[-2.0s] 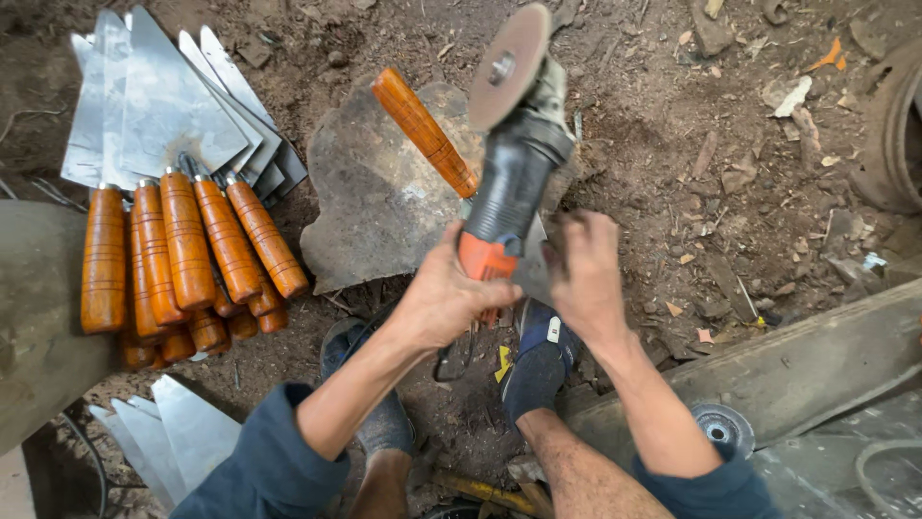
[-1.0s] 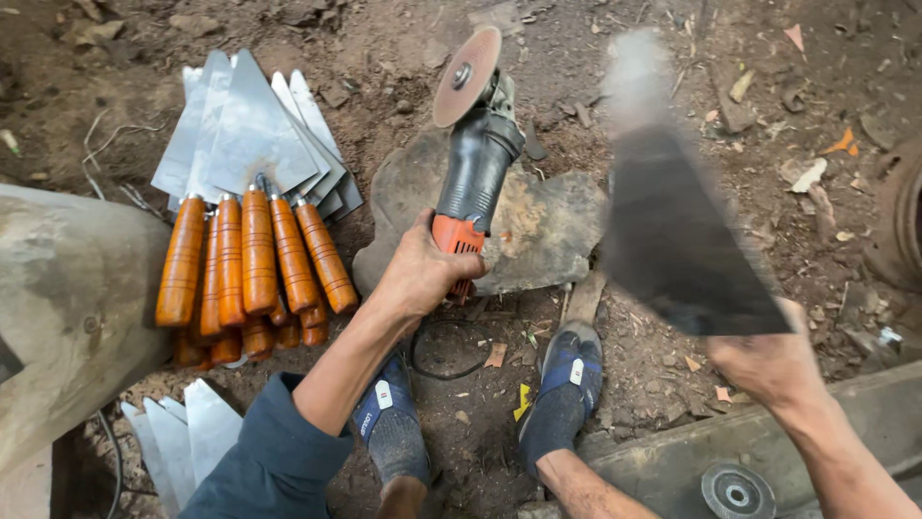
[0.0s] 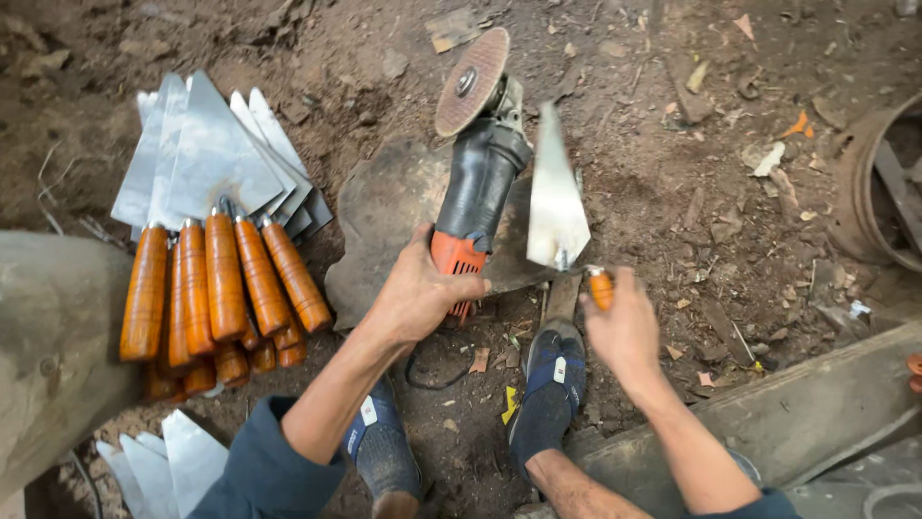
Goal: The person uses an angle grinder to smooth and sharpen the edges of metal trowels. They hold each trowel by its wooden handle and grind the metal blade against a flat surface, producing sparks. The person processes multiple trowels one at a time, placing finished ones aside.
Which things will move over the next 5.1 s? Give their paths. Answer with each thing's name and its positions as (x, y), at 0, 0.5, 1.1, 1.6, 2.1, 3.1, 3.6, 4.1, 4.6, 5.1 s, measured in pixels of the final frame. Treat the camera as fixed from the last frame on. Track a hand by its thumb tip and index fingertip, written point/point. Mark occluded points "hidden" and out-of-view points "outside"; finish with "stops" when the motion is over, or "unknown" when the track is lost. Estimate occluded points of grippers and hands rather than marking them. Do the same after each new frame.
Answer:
orange and black angle grinder: (480, 173) (582, 233) (600, 256) (604, 261) (698, 246) (750, 247) (676, 173) (646, 244) (575, 296) (561, 293)
steel trowel with orange wooden handle: (565, 238) (526, 221) (526, 221) (526, 221) (526, 221) (548, 226) (429, 207) (472, 218) (467, 245) (498, 246)
left hand: (484, 284)/(459, 235) (564, 353)/(547, 275) (556, 380)/(558, 307) (572, 382)/(559, 317) (548, 340)/(523, 314) (595, 299)/(574, 290) (440, 314)/(425, 310) (475, 317)/(442, 288) (400, 242)/(413, 237) (463, 201)/(457, 198)
right hand: (586, 298)/(614, 274) (625, 250)/(549, 219) (620, 241)/(587, 229) (609, 250)/(591, 243) (683, 233)/(670, 214) (711, 249)/(741, 233) (639, 175)/(693, 171) (608, 267)/(627, 238) (558, 327)/(604, 285) (552, 324)/(591, 282)

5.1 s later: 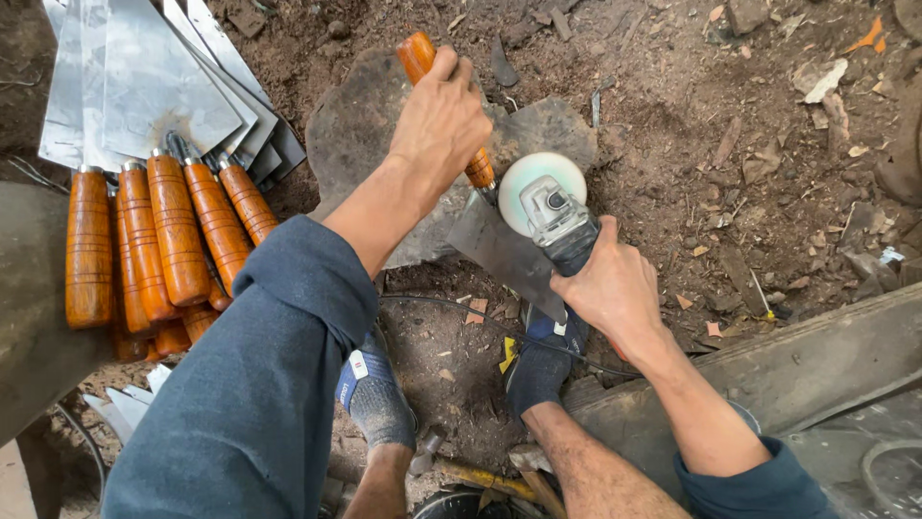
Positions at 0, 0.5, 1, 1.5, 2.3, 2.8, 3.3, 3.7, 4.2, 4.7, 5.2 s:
orange and black angle grinder: (569, 242) (572, 234) (568, 229) (561, 214) (567, 215) (569, 229) (596, 226) (628, 222) (728, 137) (649, 131) (655, 188)
steel trowel with orange wooden handle: (493, 205) (498, 201) (495, 202) (492, 202) (488, 199) (489, 195) (480, 196) (433, 191) (316, 141) (317, 145) (279, 198)
left hand: (455, 134)/(448, 130) (443, 143)/(437, 145) (445, 141)/(439, 136) (444, 143)/(437, 142) (435, 145)/(430, 145) (428, 150)/(423, 149) (409, 155)/(407, 155) (333, 185)/(348, 178) (282, 229)/(240, 208) (281, 236)/(236, 209) (250, 320)/(199, 307)
right hand: (557, 278)/(605, 228) (560, 268)/(611, 223) (554, 265)/(610, 213) (548, 249)/(603, 194) (547, 252)/(602, 200) (549, 266)/(612, 211) (572, 255)/(625, 213) (593, 241)/(604, 214) (679, 153)/(774, 131) (602, 138)/(672, 105) (624, 189)/(637, 168)

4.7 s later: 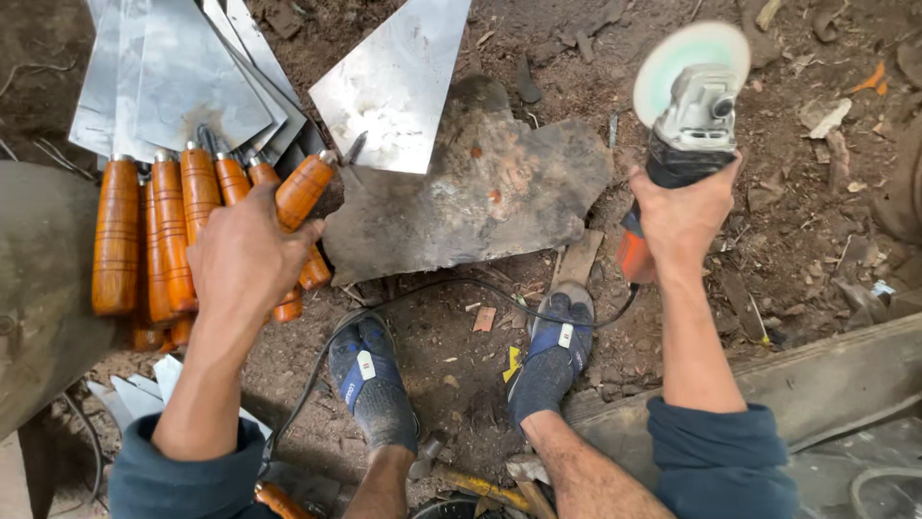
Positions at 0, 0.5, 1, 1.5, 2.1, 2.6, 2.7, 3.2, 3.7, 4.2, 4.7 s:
orange and black angle grinder: (681, 161) (687, 217) (698, 248) (689, 267) (675, 273) (674, 281) (677, 285) (631, 292) (592, 297) (592, 286) (595, 277)
steel trowel with orange wooden handle: (356, 144) (316, 192) (198, 490) (197, 475) (193, 450) stops
steel trowel with orange wooden handle: (196, 133) (196, 133) (196, 133) (196, 133) (196, 133) (212, 98) (217, 64) (528, 224) stops
left hand: (319, 231)/(276, 200) (284, 312)/(233, 295) (237, 485)/(221, 472) (274, 441)/(260, 441) (221, 331)/(198, 316) (212, 159)/(156, 144) (241, 142)/(199, 125) (551, 320)/(530, 312) (551, 321)/(541, 316) stops
right hand: (635, 164)/(706, 140) (657, 216)/(670, 196) (675, 252)/(681, 224) (671, 270)/(671, 242) (659, 274)/(654, 248) (665, 283)/(658, 262) (663, 286)/(655, 265) (605, 314)/(651, 283) (577, 317)/(626, 286) (580, 308)/(627, 277) (582, 303)/(633, 270)

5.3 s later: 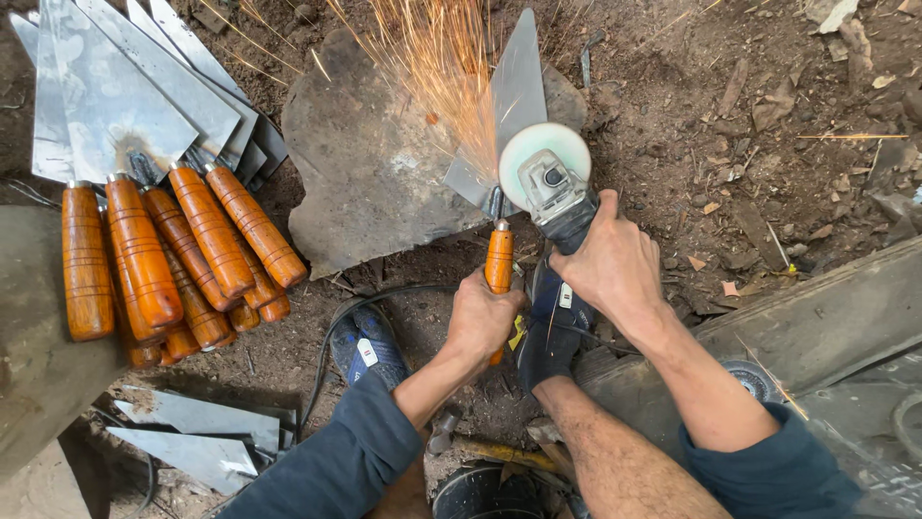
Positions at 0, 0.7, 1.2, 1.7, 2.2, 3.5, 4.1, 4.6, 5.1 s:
orange and black angle grinder: (566, 221) (579, 190) (560, 190) (575, 191) (569, 193) (622, 215) (485, 201) (470, 200) (457, 199)
steel trowel with orange wooden handle: (500, 187) (485, 163) (486, 167) (481, 163) (480, 162) (444, 110) stops
left hand: (521, 295)/(514, 288) (500, 272)/(487, 257) (501, 274)/(489, 256) (513, 265)/(501, 259) (513, 266)/(503, 258) (616, 298)/(611, 280) (479, 320)/(478, 291) (473, 320)/(481, 314) (432, 305)/(441, 295)
right hand: (559, 255)/(609, 201) (555, 216)/(611, 174) (553, 225)/(594, 172) (557, 218)/(614, 177) (554, 228)/(608, 171) (656, 221)/(604, 191) (609, 300)/(592, 284) outside/(679, 501) (600, 486)/(609, 458)

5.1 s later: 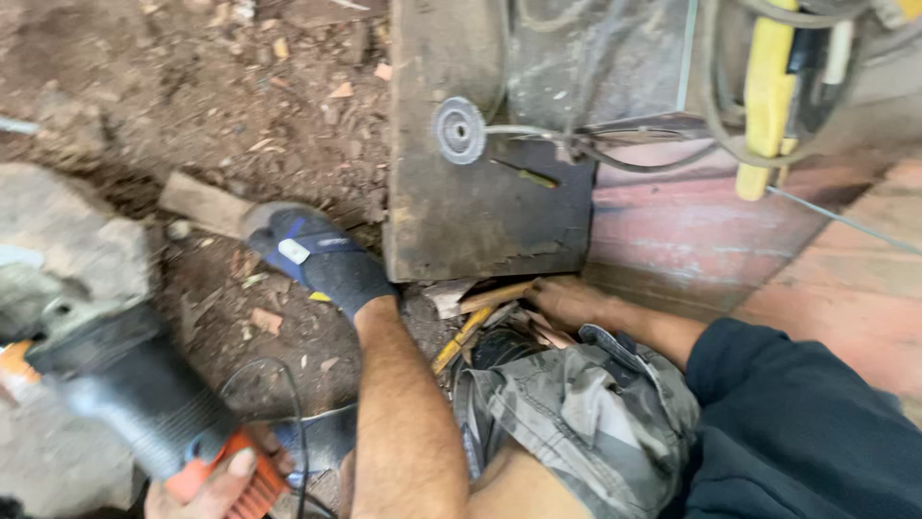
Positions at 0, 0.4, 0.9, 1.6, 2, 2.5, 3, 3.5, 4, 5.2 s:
orange and black angle grinder: (137, 396) (173, 382) (132, 368) (142, 363) (140, 328) (115, 357) (98, 372) (142, 329) (136, 353) (139, 325)
steel trowel with orange wooden handle: (17, 368) (17, 368) (17, 368) (17, 368) (17, 368) (17, 368) (17, 368) (17, 368) (17, 368) (71, 371)
old rusty trowel: (483, 298) (471, 339) (454, 293) (289, 336) (302, 306) (162, 357) (156, 361) (463, 338) hidden (402, 461)
left hand: (247, 454)/(254, 430) (271, 439)/(251, 417) (225, 418)/(215, 387) (236, 416)/(220, 384) (217, 396)/(136, 408) (141, 429)/(75, 433) (117, 445)/(70, 439) (238, 391)/(161, 399) (244, 410)/(246, 367) (182, 401)/(167, 406)
right hand: (542, 314)/(527, 290) (488, 332)/(462, 310) (500, 341)/(489, 319) (306, 387)/(293, 350) (302, 382)/(290, 332) (178, 439)/(198, 364) (193, 412)/(225, 350) (273, 359)/(264, 351) (147, 342)/(130, 345) (166, 367)/(147, 324)

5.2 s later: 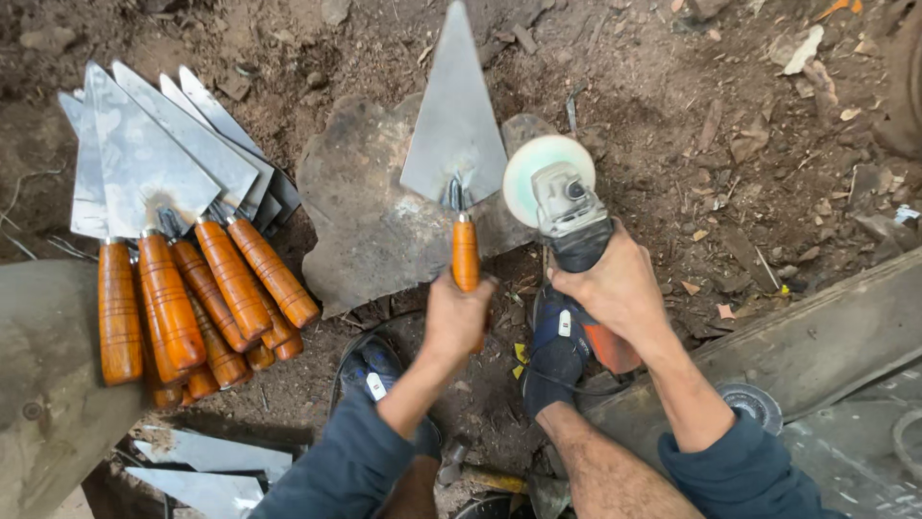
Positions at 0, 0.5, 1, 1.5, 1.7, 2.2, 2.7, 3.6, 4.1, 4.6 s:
orange and black angle grinder: (579, 245) (541, 267) (544, 261) (542, 261) (546, 263) (550, 258) (550, 251) (589, 250) (598, 254) (601, 255)
steel trowel with orange wooden handle: (457, 182) (465, 208) (466, 207) (465, 206) (465, 203) (467, 204) (468, 205) (462, 190) stops
left hand: (495, 280)/(470, 262) (513, 303)/(504, 294) (512, 306)/(501, 295) (512, 305)/(500, 297) (511, 304)/(500, 297) (499, 305)/(489, 298) (498, 307)/(488, 289) (575, 377)/(547, 290) (575, 387)/(551, 296) (570, 379)/(552, 292)
right hand: (556, 276)/(574, 246) (528, 294)/(564, 255) (530, 289)/(565, 249) (530, 290)/(563, 253) (532, 293)/(567, 255) (532, 285)/(567, 251) (530, 276)/(565, 244) (574, 245)/(562, 225) (595, 242)/(571, 231) (603, 247)/(582, 230)

